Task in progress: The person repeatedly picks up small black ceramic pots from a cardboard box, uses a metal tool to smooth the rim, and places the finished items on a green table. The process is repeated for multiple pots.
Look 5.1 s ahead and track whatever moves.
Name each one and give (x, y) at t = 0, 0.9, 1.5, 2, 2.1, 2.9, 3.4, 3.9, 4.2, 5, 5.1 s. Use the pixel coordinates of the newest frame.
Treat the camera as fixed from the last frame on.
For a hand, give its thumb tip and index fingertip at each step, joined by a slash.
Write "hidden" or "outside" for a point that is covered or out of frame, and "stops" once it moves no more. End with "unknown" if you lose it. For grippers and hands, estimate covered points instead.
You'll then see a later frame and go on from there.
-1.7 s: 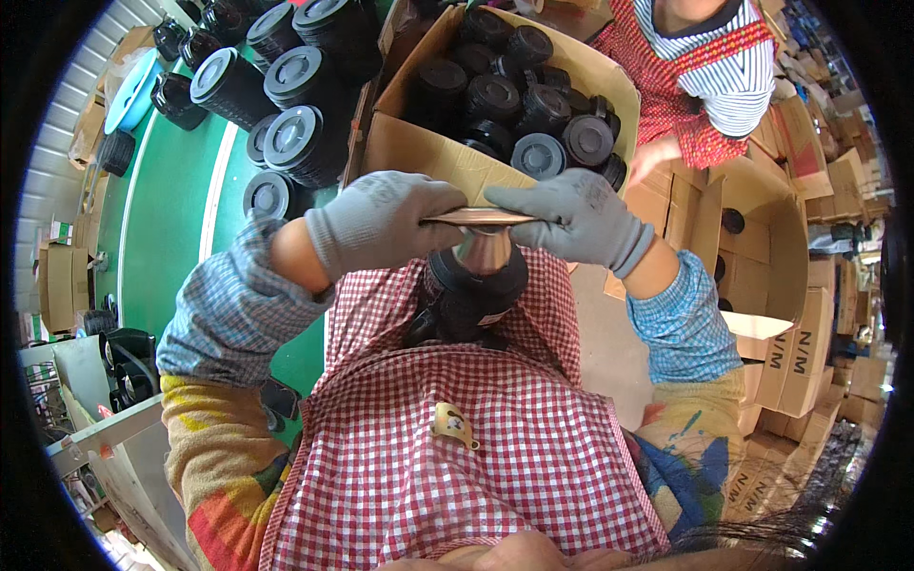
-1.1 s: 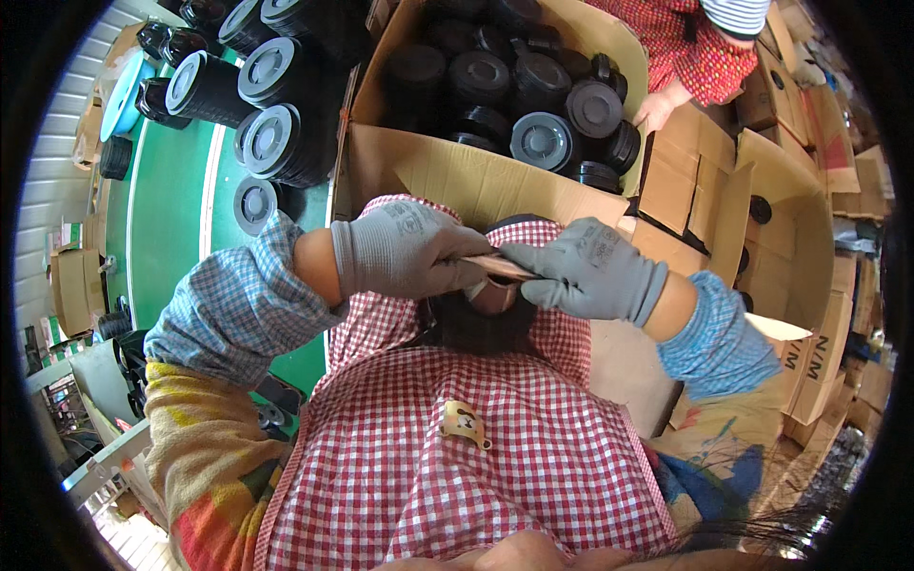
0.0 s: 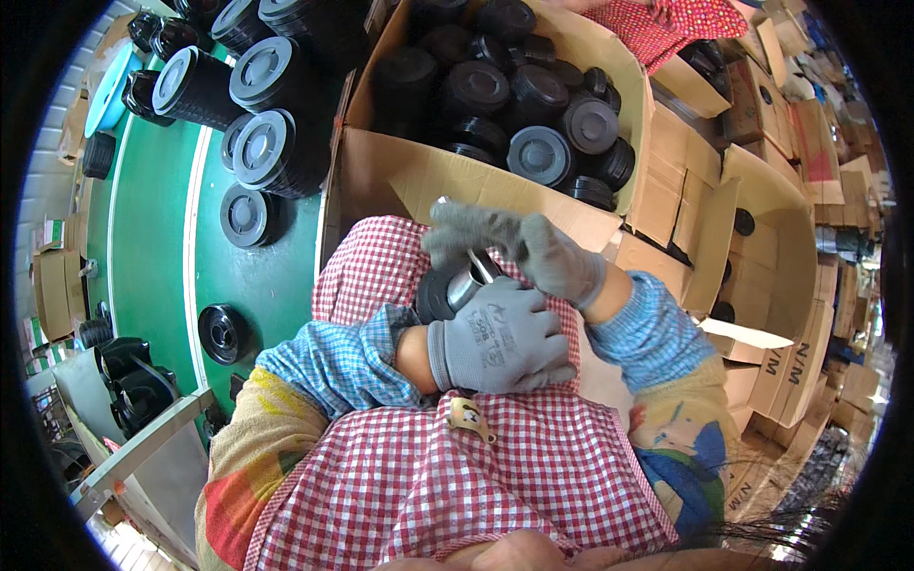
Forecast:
metal T-handle wrench: (476, 271) (487, 298) (501, 275) (500, 272) (498, 269) (563, 217) (573, 267) (278, 275) (264, 291) (262, 276) (262, 276)
glossy black pot: (436, 300) (436, 300) (436, 300) (436, 300) (436, 300) (436, 300) (433, 297) (143, 212) (148, 138) stops
left hand: (561, 378)/(547, 355) (414, 279)/(435, 231) (507, 304)/(474, 286) (469, 298)/(479, 275) (472, 296)/(479, 274) (400, 264)/(409, 230) (375, 335)/(387, 316) (147, 230)/(157, 224) (148, 143)/(154, 150) (113, 343)/(107, 350) (113, 335)/(109, 336)
right hand: (541, 217)/(434, 211) (506, 308)/(505, 258) (508, 302)/(494, 256) (507, 302)/(500, 267) (510, 302)/(491, 266) (568, 247)/(561, 224) (569, 271)/(562, 268) (316, 289)/(307, 242) (302, 302)/(284, 267) (326, 267)/(307, 235) (363, 252)/(348, 218)

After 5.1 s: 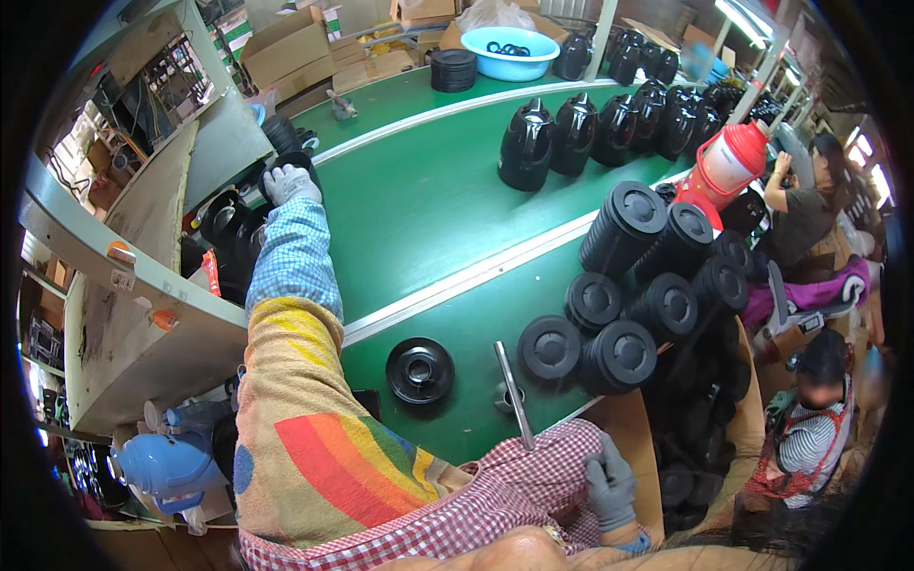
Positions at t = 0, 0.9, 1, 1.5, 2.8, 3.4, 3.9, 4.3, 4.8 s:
glossy black pot: (293, 171) (600, 539) (583, 541) (588, 552) (574, 570) (562, 567) (566, 569) (562, 568) (563, 560)
round black cap: (626, 353) (626, 353) (626, 353) (626, 353) (596, 566) (586, 564) (594, 562) (589, 561) (590, 546)
left hand: (304, 182)/(298, 172) (569, 540)/(586, 541) (549, 554)/(564, 552) (560, 558)/(584, 556) (615, 554)/(614, 557) (605, 553)/(605, 557) outside/(606, 560) (600, 565)/(609, 558) (604, 545)/(620, 533)
right hand: (589, 464)/(602, 436) (640, 550)/(654, 524) (619, 546)/(632, 524) (584, 562)/(612, 537) outside/(606, 569) outside/(601, 569) (610, 568)/(608, 552) (601, 565)/(610, 549) (597, 565)/(615, 546)

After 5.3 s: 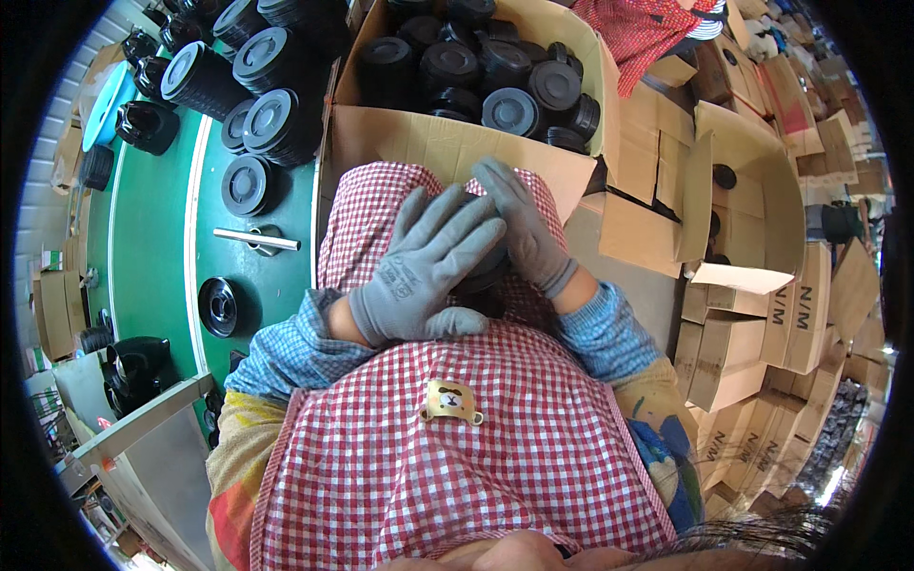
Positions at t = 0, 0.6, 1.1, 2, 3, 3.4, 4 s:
glossy black pot: (483, 278) (444, 278) (457, 264) (424, 267) (468, 277) (481, 282) (463, 280)
round black cap: (478, 250) (441, 242) (461, 238) (427, 238) (470, 223) (494, 254) (461, 253)
left hand: (477, 308)/(476, 200) (429, 209)/(412, 146) (470, 199)/(475, 190) (474, 201)/(479, 196) (413, 287)/(421, 222) (416, 273)/(428, 231) (451, 218)/(458, 208)
right hand: (490, 230)/(471, 185) (465, 271)/(450, 215) (468, 297)/(433, 211) (444, 300)/(400, 253) (500, 187)/(471, 165) (492, 202)/(487, 206) (476, 214)/(469, 207)

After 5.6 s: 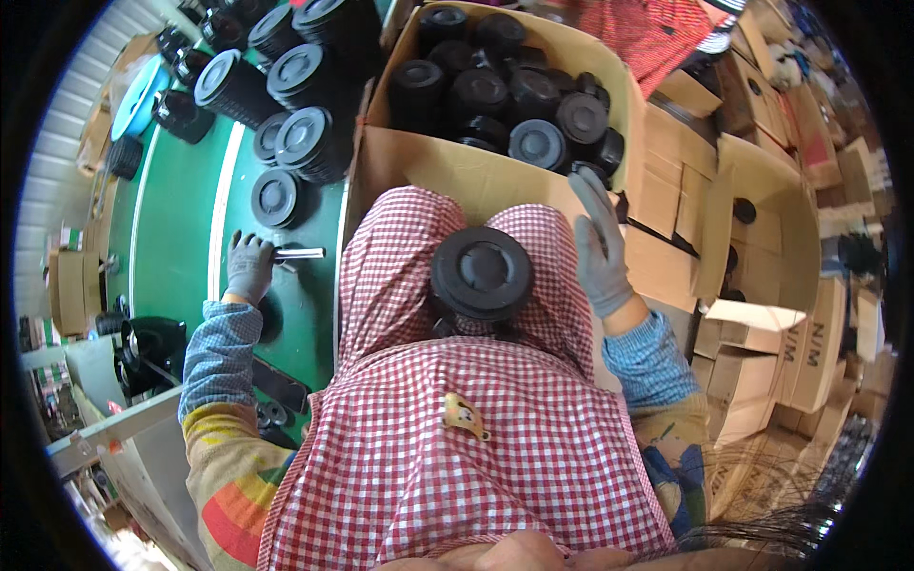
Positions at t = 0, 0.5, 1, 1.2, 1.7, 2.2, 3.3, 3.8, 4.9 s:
metal T-handle wrench: (286, 254) (489, 246) (496, 252) (496, 260) (489, 243) (481, 224) (490, 224) (502, 227) (502, 207)
round black cap: (483, 268) (483, 268) (480, 284) (483, 297) (473, 278) (462, 256) (497, 262) hidden (483, 236)
left hand: (272, 253)/(273, 242) (453, 242)/(456, 207) (469, 248)/(484, 221) (471, 266)/(489, 243) (511, 202)/(511, 201) (558, 339)/(555, 313) (477, 262)/(473, 242) (480, 267)/(472, 255) (496, 190)/(514, 162)
right hand: (578, 223)/(579, 184) (521, 244)/(505, 202) (521, 281)/(512, 230) (518, 285)/(504, 244) (469, 317)/(430, 220) (569, 171)/(469, 173) (493, 259)/(497, 224) (509, 266)/(468, 238) (513, 230)/(505, 220)

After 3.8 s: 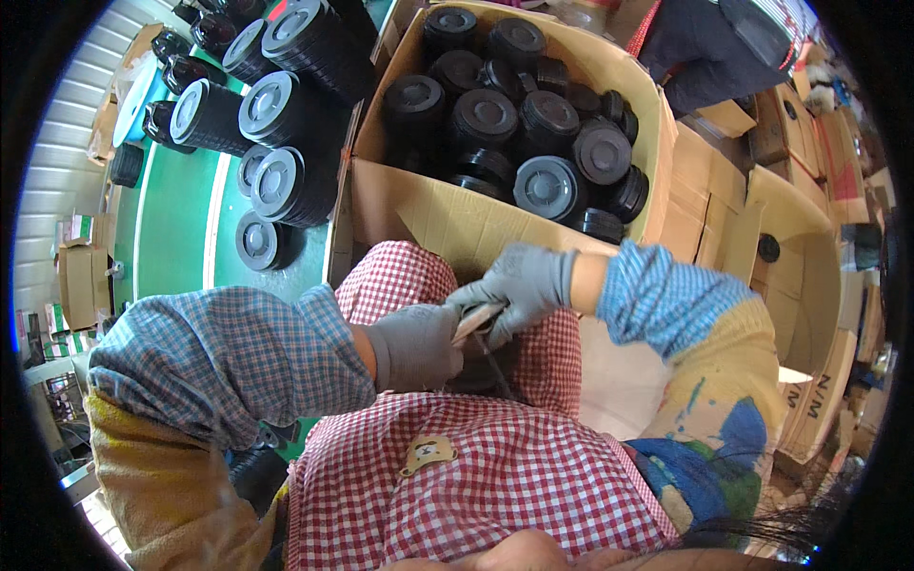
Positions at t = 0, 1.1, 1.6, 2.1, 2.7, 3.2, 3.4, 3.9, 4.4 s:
metal T-handle wrench: (476, 323) (436, 311) (536, 401) (494, 431) (408, 344) (451, 321) (456, 315) (456, 310) (460, 281)
glossy black pot: (486, 368) (486, 368) (455, 336) (448, 367) (457, 361) stops
round black cap: hidden (458, 320) (454, 301) (447, 333) (453, 345) (467, 347) (472, 348) (468, 339) (444, 328)
left hand: (454, 353)/(450, 331) (480, 257)/(501, 227) (406, 396)/(415, 390) (392, 382)/(409, 381) (418, 318)/(422, 298) (424, 358)/(419, 333) (441, 349)/(429, 323) (432, 320)/(465, 300) (399, 319)/(408, 272)
right hand: (487, 350)/(447, 311) (490, 321)/(486, 298) (559, 340)/(567, 303) (555, 356)/(561, 301) (503, 311)/(460, 278) (503, 335)/(456, 300) (496, 342)/(453, 302) (468, 344)/(470, 293) (518, 278)/(517, 249)

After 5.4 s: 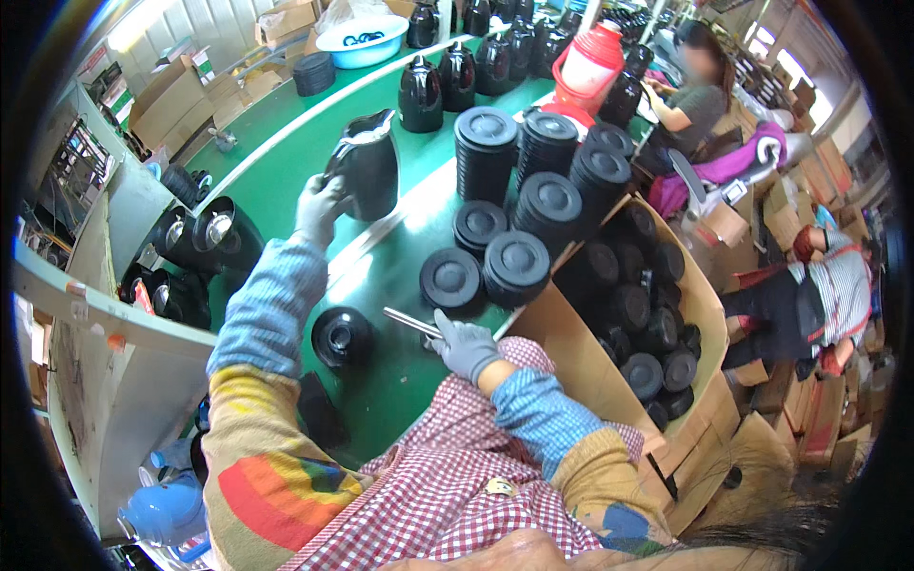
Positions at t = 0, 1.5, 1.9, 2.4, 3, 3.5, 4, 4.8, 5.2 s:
metal T-handle wrench: (421, 327) hidden (469, 355) stops
glossy black pot: (366, 168) (431, 99) stops
glossy black pot: (228, 237) (554, 370) (598, 471) (583, 469) (588, 472) (600, 459) (603, 467) (586, 486) (583, 485)
round black cap: (516, 260) (516, 260) (516, 260) (516, 260) (516, 260) (518, 258) (624, 426) (599, 471) (594, 468)
left hand: (338, 175)/(338, 174) (470, 385)/(479, 377) (552, 434)/(589, 437) (578, 429)/(585, 403) (568, 419)/(590, 404) (496, 289)/(511, 249) (583, 418)/(603, 388) (591, 448)/(599, 447) (587, 453)/(596, 450)
right hand: (433, 345)/(440, 315) (625, 420)/(640, 383) (611, 477)/(618, 444) (559, 494)/(603, 465) (598, 475)/(603, 450) (601, 457)/(610, 431) (678, 430)/(644, 405) (604, 471)/(599, 468) (598, 468)/(595, 469)

